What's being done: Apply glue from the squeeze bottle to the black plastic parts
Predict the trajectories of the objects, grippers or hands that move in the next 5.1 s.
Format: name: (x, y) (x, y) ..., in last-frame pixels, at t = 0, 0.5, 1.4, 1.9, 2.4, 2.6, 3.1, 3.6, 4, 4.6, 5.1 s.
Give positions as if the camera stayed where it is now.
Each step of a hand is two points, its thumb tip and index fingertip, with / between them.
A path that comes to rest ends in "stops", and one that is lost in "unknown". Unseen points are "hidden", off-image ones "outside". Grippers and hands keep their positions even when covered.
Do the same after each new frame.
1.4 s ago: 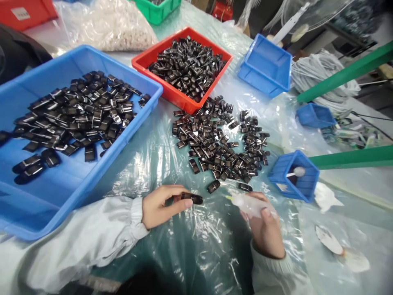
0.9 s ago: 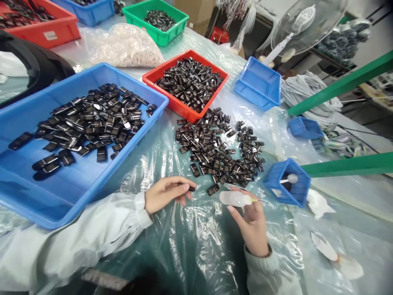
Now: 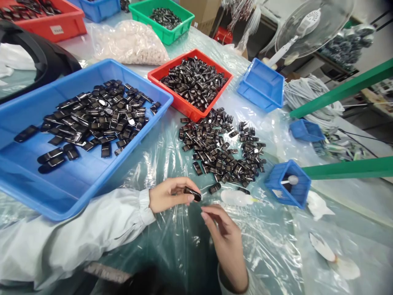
translucent glue squeeze bottle: (237, 197) (237, 197) (237, 197) (237, 197) (237, 196) (236, 196) (238, 198) (237, 217) (239, 219) (240, 222) (235, 221)
black plastic part: (192, 194) (197, 209) (196, 207) hidden hidden hidden hidden hidden hidden hidden hidden
black plastic part: hidden hidden hidden hidden hidden (188, 155) (187, 167) (183, 181) (197, 183) (199, 187) (199, 191)
left hand: (197, 198)/(199, 194) (200, 209)/(204, 207) (203, 213)/(206, 209) (159, 162)/(158, 139) (187, 155)/(188, 157) (183, 157)/(188, 156) (190, 169)/(191, 168) (193, 180)/(182, 187) (203, 185)/(203, 184) (206, 194)/(209, 188) (206, 199)/(210, 190)
right hand: (205, 211)/(202, 210) (209, 211)/(208, 213) (206, 214)/(200, 209) (249, 213)/(253, 200) unknown

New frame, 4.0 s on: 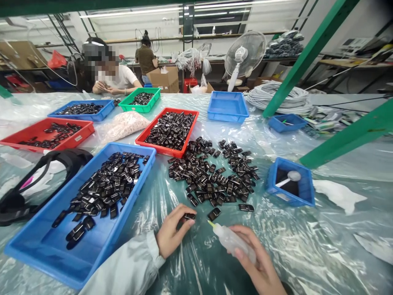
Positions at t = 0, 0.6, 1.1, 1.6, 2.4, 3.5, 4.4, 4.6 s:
black plastic part: (189, 216) (189, 220) (190, 224) (193, 232) (193, 235) (194, 229) stops
left hand: (193, 217)/(196, 216) (197, 225)/(199, 218) (198, 230)/(200, 220) (202, 241)/(204, 228) (203, 245)/(204, 231) (196, 231)/(201, 223) (197, 235)/(203, 226) (196, 235)/(203, 225)
right hand: (236, 242)/(229, 229) (233, 241)/(228, 232) (230, 243)/(226, 234) (232, 240)/(226, 236) (231, 239)/(225, 238) (232, 237)/(228, 233) stops

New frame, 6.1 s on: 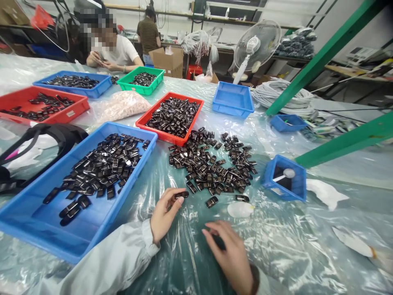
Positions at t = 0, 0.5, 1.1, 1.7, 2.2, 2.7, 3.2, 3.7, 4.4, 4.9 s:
translucent glue squeeze bottle: (240, 210) (240, 210) (240, 210) (240, 210) (240, 210) (240, 210) (240, 210) (239, 211) (240, 215) (235, 229)
black plastic part: (181, 195) (185, 200) (191, 208) (192, 213) (200, 238) (209, 267) hidden hidden hidden hidden
black plastic part: (191, 187) (191, 187) (191, 187) (191, 187) (191, 187) (191, 187) (191, 187) (191, 186) (183, 197) (185, 203)
left hand: (184, 196)/(186, 190) (187, 201)/(191, 194) (192, 210)/(197, 203) (193, 214)/(199, 207) (199, 240)/(210, 228) (211, 277)/(220, 257) (150, 194)/(142, 171) (198, 188)/(193, 184) (188, 193)/(187, 206) (186, 196)/(192, 200)
right hand: (210, 228)/(208, 224) (198, 207)/(198, 210) (201, 212)/(201, 211) (202, 214)/(202, 211) (212, 241)/(202, 227) (224, 271)/(207, 251) (261, 228)/(266, 215) (239, 216)/(239, 204) (235, 217)/(240, 210) (233, 231)/(231, 217)

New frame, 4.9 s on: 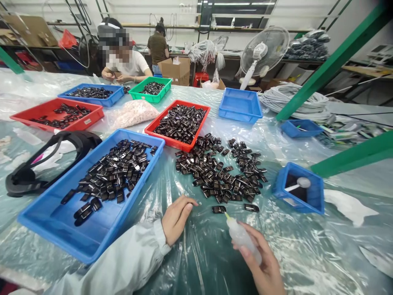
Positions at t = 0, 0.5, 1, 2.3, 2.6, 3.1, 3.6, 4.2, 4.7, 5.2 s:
translucent glue squeeze bottle: (243, 240) (234, 247) (233, 248) (238, 247) (237, 246) (239, 243) (242, 243) (243, 245) (243, 245) (258, 229)
black plastic part: (191, 210) (193, 217) (198, 225) (198, 232) (197, 229) (201, 223) (201, 224) (202, 227) (202, 228) (189, 204)
left hand: (191, 203)/(197, 207) (198, 220)/(202, 214) (203, 232)/(207, 222) (207, 242)/(208, 228) (206, 237)/(207, 227) (197, 221)/(208, 217) (200, 226)/(206, 217) (200, 228)/(208, 220) (199, 229)/(208, 220) (189, 208)/(192, 200)
right hand: (240, 242)/(239, 227) (231, 246)/(227, 234) (231, 246)/(229, 234) (238, 242)/(232, 238) (236, 243)/(231, 234) (237, 240)/(234, 233) (240, 238)/(236, 232) (241, 238)/(236, 235) (241, 239)/(236, 236) (258, 231)/(254, 220)

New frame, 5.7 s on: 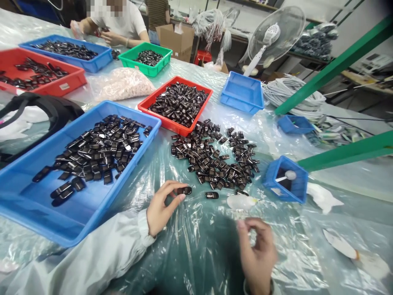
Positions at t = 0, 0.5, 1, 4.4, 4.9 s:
black plastic part: hidden hidden hidden (173, 170) (184, 180)
left hand: (184, 193)/(188, 186) (183, 193)/(188, 186) (184, 198)/(191, 191) (177, 165)/(174, 174) (186, 175)/(185, 184)
right hand: (240, 219)/(243, 222) (199, 185)/(192, 190) (202, 198)/(204, 201) unknown

